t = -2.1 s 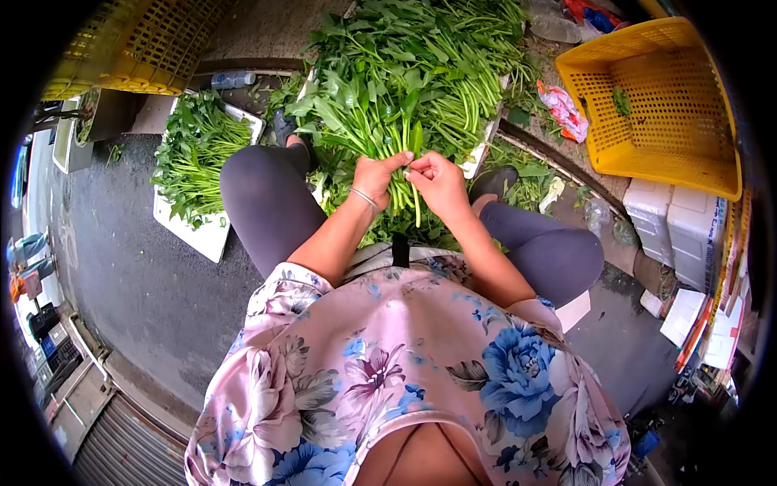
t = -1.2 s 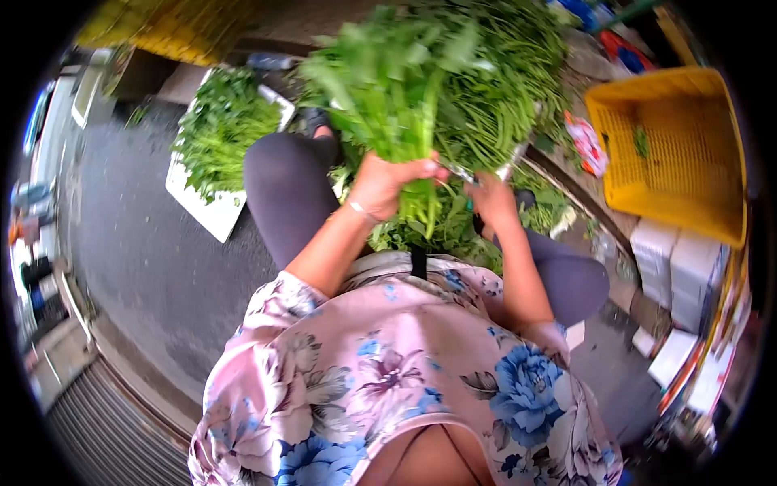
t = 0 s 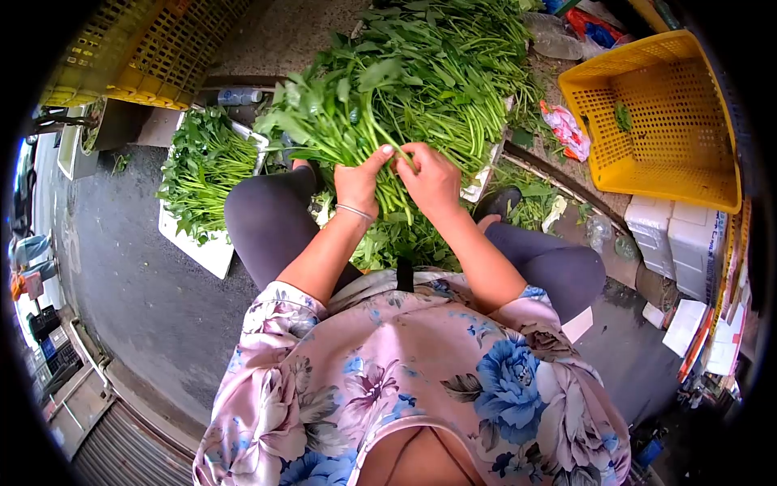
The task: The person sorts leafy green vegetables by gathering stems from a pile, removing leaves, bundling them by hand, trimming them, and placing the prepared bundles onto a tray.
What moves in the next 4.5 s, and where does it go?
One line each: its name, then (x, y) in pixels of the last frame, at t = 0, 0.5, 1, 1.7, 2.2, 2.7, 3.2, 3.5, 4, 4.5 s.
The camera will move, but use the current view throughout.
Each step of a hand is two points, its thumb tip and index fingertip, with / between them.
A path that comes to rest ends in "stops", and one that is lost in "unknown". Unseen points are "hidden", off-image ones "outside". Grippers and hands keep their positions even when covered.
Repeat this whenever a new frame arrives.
bunch of leafy green stems: (346, 131) (316, 132) (363, 130) (375, 134) (357, 125) (356, 118) (389, 124) (392, 122) (388, 121) (344, 119)
left hand: (387, 147)/(373, 139) (351, 130)/(345, 128) (399, 146)/(391, 135) (406, 159)/(406, 149) (391, 149)/(385, 136) (394, 132)/(391, 123) (425, 151)/(418, 139) (425, 153)/(417, 141) (418, 148)/(417, 141) (383, 133)/(377, 122)
right hand: (402, 158)/(410, 152) (418, 126)/(427, 122) (415, 178)/(417, 176) (405, 152)/(405, 159) (416, 181)/(420, 180) (489, 126)/(491, 128) (421, 184)/(425, 179) (422, 161)/(425, 162) (453, 169)/(465, 151) (456, 125)/(463, 122)

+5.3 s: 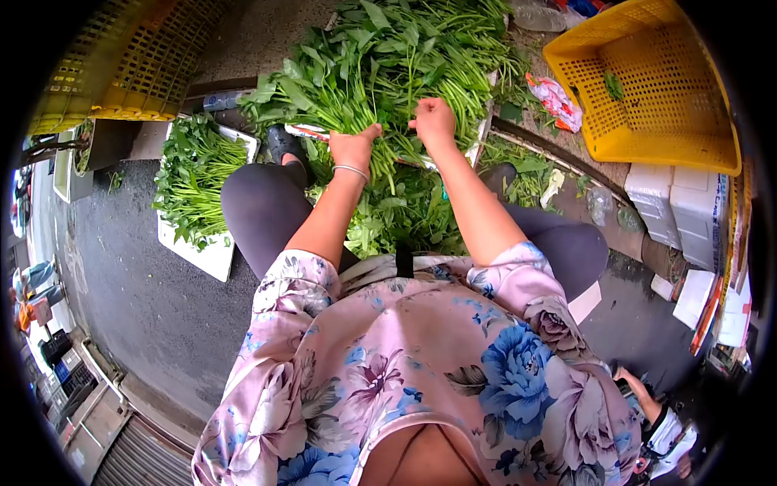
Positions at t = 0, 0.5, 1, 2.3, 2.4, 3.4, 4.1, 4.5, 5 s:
bunch of leafy green stems: (340, 109) (354, 108) (357, 112) (466, 70) (482, 74) (550, 87) (448, 67) (210, 106) (181, 289)
green-handled knife: (444, 192) (444, 192) hidden (500, 186) (525, 174) (538, 155) (568, 157) (395, 126) (165, 225)
left hand: (379, 127)/(364, 120) (387, 127)/(379, 117) (386, 127)/(389, 121) (477, 56)/(480, 55) (493, 59)/(497, 60) (556, 86)/(554, 84) (521, 105)/(513, 100) (289, 75)/(285, 76) (212, 253)/(210, 257)
right hand: (410, 103)/(417, 105) (394, 117)/(393, 122) (400, 140)/(401, 149) (476, 168)/(468, 182) (497, 154)/(485, 164) (516, 139)/(510, 145) (542, 126)/(525, 128) (415, 113)/(410, 124) (210, 180)/(214, 176)

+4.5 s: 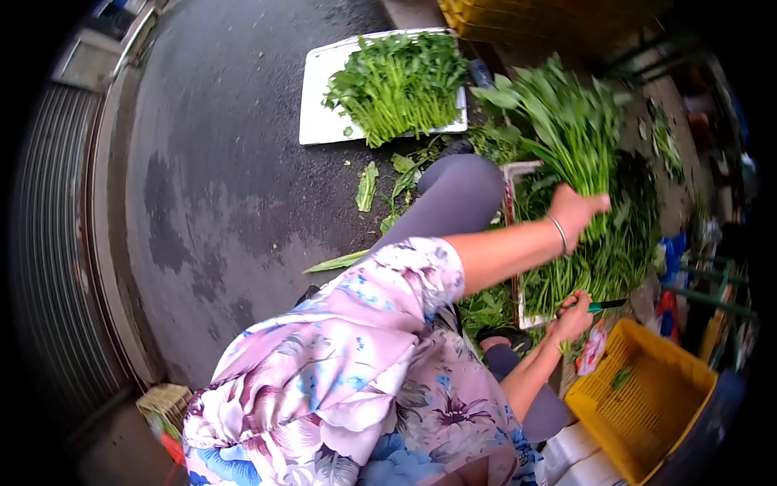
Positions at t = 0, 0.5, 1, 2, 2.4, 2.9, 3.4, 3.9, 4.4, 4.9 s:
bunch of leafy green stems: (571, 140) (304, 121) (339, 127) (339, 109) (342, 101) stops
green-handled knife: (603, 306) (506, 153) (504, 142) (496, 138) (490, 167) (497, 272) (504, 297) (509, 318) stops
single leafy green stem: hidden hidden hidden hidden hidden hidden hidden (592, 306) (573, 281) (566, 238)
left hand: (601, 205)/(594, 196) (342, 125)/(333, 123) (372, 135)/(364, 132) (367, 123)/(334, 129) (355, 126)/(350, 141) (386, 147)/(383, 145) (618, 209)/(617, 192) (592, 285)/(591, 279) (584, 281)/(578, 278) (563, 242)/(558, 238)
right hand: (584, 291)/(575, 290) (490, 139)/(488, 139) (483, 136)/(481, 143) (481, 133)/(476, 140) (473, 144)/(474, 141) (496, 268)/(489, 276) (530, 320)/(514, 321) (592, 314)/(590, 316) (573, 298)/(573, 296) (556, 393)/(560, 389)

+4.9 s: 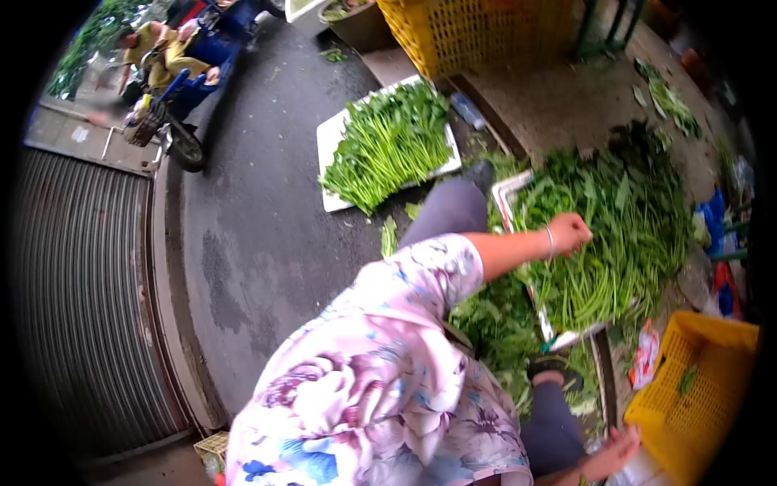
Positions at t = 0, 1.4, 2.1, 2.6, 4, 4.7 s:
white foam tray of greens: (387, 143) (387, 143) (387, 143) (387, 143) (387, 143) (429, 143)
orange plastic stool: hidden hidden hidden hidden (547, 484) (378, 326)
single leafy green stem: (592, 231) (548, 103) outside outside (463, 58) hidden
left hand: (591, 236)/(584, 236) (554, 117)/(547, 116) outside outside (468, 51)/(458, 55) (425, 141)/(421, 139)
right hand: (627, 429)/(633, 423) (693, 233)/(698, 239) (564, 0)/(580, 6) (591, 6)/(610, 11) (626, 315)/(523, 429) (458, 436)/(442, 439)

